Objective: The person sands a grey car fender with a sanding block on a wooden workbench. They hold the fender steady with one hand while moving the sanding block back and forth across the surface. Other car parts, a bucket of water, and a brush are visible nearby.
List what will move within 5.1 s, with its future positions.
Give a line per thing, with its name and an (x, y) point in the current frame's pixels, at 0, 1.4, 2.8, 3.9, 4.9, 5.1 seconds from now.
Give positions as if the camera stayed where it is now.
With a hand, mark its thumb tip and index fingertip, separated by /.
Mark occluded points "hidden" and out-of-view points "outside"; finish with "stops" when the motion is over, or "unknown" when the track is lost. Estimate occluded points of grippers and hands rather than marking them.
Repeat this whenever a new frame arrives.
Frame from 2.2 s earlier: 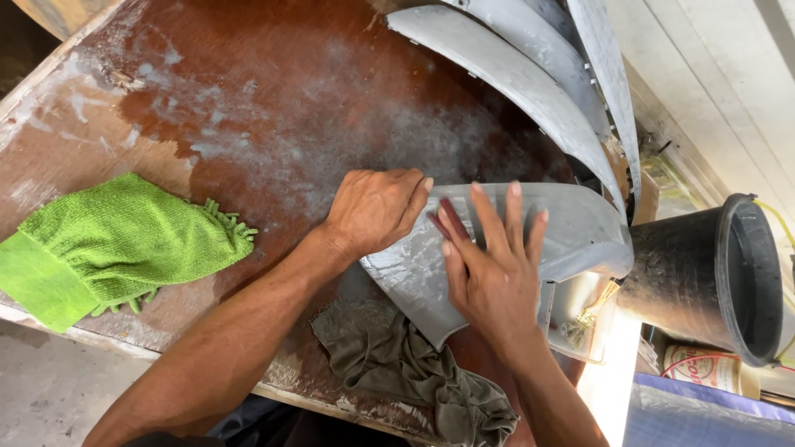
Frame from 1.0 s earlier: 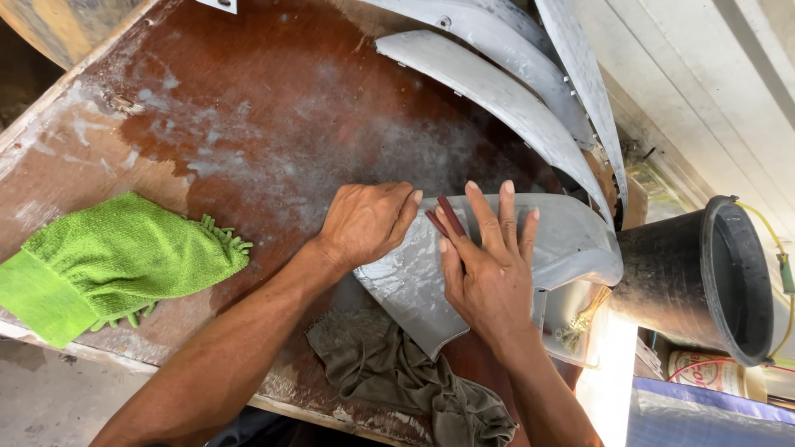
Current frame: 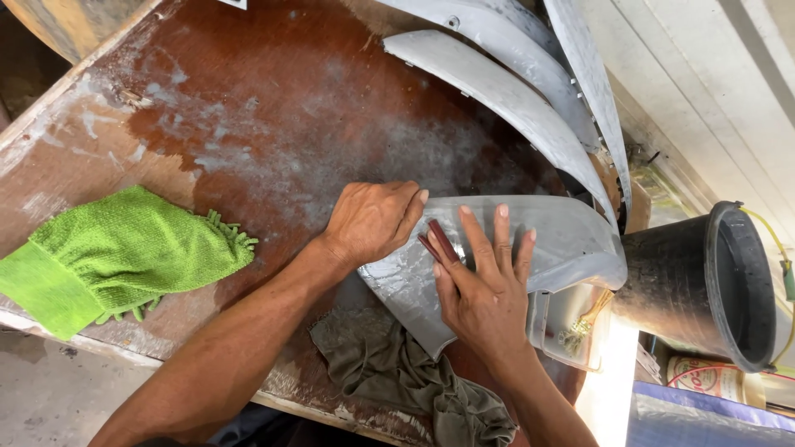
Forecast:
wide grey fender panel: (492, 257) (525, 255) (522, 258) (501, 252) stops
dark red sanding block: (441, 247) (521, 275) (456, 293) (431, 256) (427, 274) (460, 236)
left hand: (418, 193)/(405, 209) (455, 265)/(454, 189) (430, 209)/(433, 188) (410, 198)/(407, 199) stops
right hand: (441, 270)/(435, 242) (513, 290)/(512, 268) (452, 307)/(453, 282) (428, 277)/(427, 244) (424, 291)/(422, 257) (459, 252)/(459, 228)

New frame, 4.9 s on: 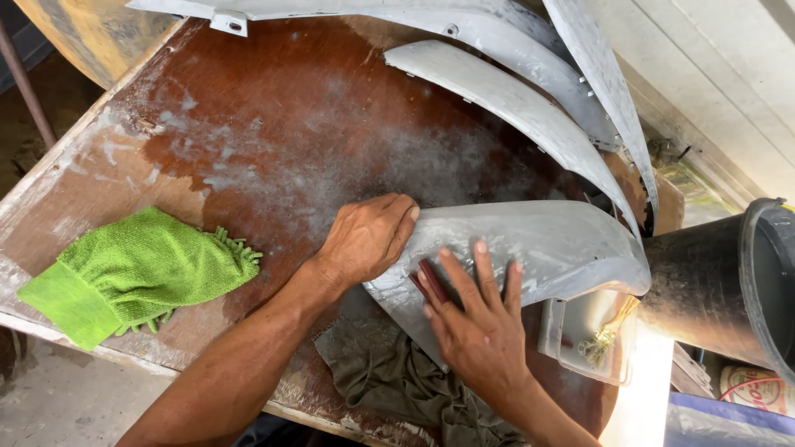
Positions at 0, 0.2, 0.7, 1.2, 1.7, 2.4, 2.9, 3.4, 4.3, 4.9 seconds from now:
dark red sanding block: (431, 286) (461, 247) (460, 348) (512, 299) (514, 295) (466, 301) (465, 279) (473, 255) (457, 245) (426, 256)
left hand: (410, 212)/(405, 217) (410, 213)/(405, 218) (416, 214)/(418, 210) (435, 223)/(434, 203) (433, 222)/(434, 204) (428, 218)/(431, 205) (427, 215)/(429, 204) (424, 214)/(426, 198) (417, 215)/(423, 201) (410, 218)/(426, 198)
right hand: (430, 302)/(426, 268) (461, 262)/(459, 239) (453, 359)/(455, 333) (502, 315)/(499, 298) (493, 314)/(488, 292) (467, 310)/(461, 292) (461, 290)/(461, 269) (465, 277)/(462, 249) (449, 266)/(450, 241) (421, 272)/(424, 252)

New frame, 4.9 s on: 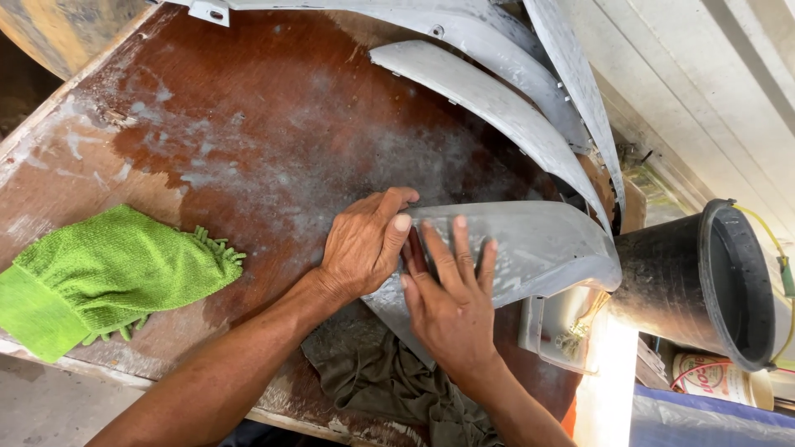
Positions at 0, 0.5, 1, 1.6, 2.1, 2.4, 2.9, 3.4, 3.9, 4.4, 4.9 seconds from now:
wide grey fender panel: (488, 263) (487, 262) (488, 263) (486, 263) (483, 262) (483, 262) (483, 261) (482, 262) (483, 263) (484, 261) (504, 259)
dark red sanding block: (414, 255) (415, 238) (415, 232) (438, 235) (442, 236) (422, 256) (447, 252) (447, 255) (431, 267) (496, 297) (492, 316)
left hand: (401, 216)/(415, 196) (399, 217)/(413, 195) (398, 217)/(411, 194) (397, 216)/(410, 192) (401, 213)/(407, 193) (401, 213)/(408, 193) (403, 214)/(408, 192) (403, 213)/(409, 193) (404, 213)/(410, 194) (411, 211)/(409, 185) (473, 333)/(491, 312)
right hand: (409, 271)/(411, 250) (410, 258)/(409, 237) (412, 254)/(412, 236) (431, 258)/(430, 230) (431, 262)/(434, 243) (421, 276)/(423, 250) (438, 276)/(436, 251) (441, 275)/(439, 257) (427, 288)/(424, 258) (483, 305)/(483, 300) (477, 326)/(479, 321)

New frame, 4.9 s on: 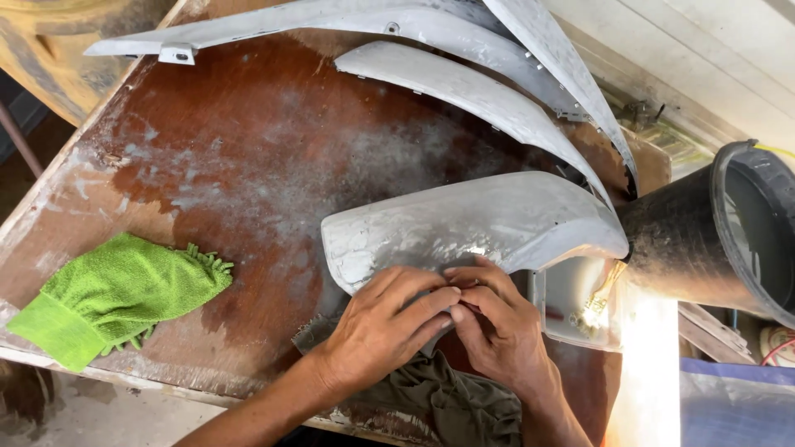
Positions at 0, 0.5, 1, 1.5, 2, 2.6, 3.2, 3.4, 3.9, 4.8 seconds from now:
dark red sanding block: (461, 298) (448, 305) (442, 300) (428, 288) (435, 289) (508, 236) (503, 215) (456, 224) (434, 217) (410, 220)
left hand: (445, 317)/(456, 293) (433, 325)/(432, 312) (425, 316)/(431, 307) (425, 307)/(422, 290) (418, 325)/(422, 273) (404, 218)/(409, 194) (395, 200)/(378, 224) (394, 199)/(379, 223) (378, 184)/(371, 230) (377, 184)/(369, 232)
right hand: (447, 309)/(450, 304) (435, 325)/(444, 299) (450, 308)/(449, 297) (434, 325)/(423, 299) (426, 324)/(421, 278) (493, 251)/(505, 208) (486, 237)/(495, 195) (450, 238)/(455, 198) (425, 229)/(434, 199) (403, 233)/(409, 210)

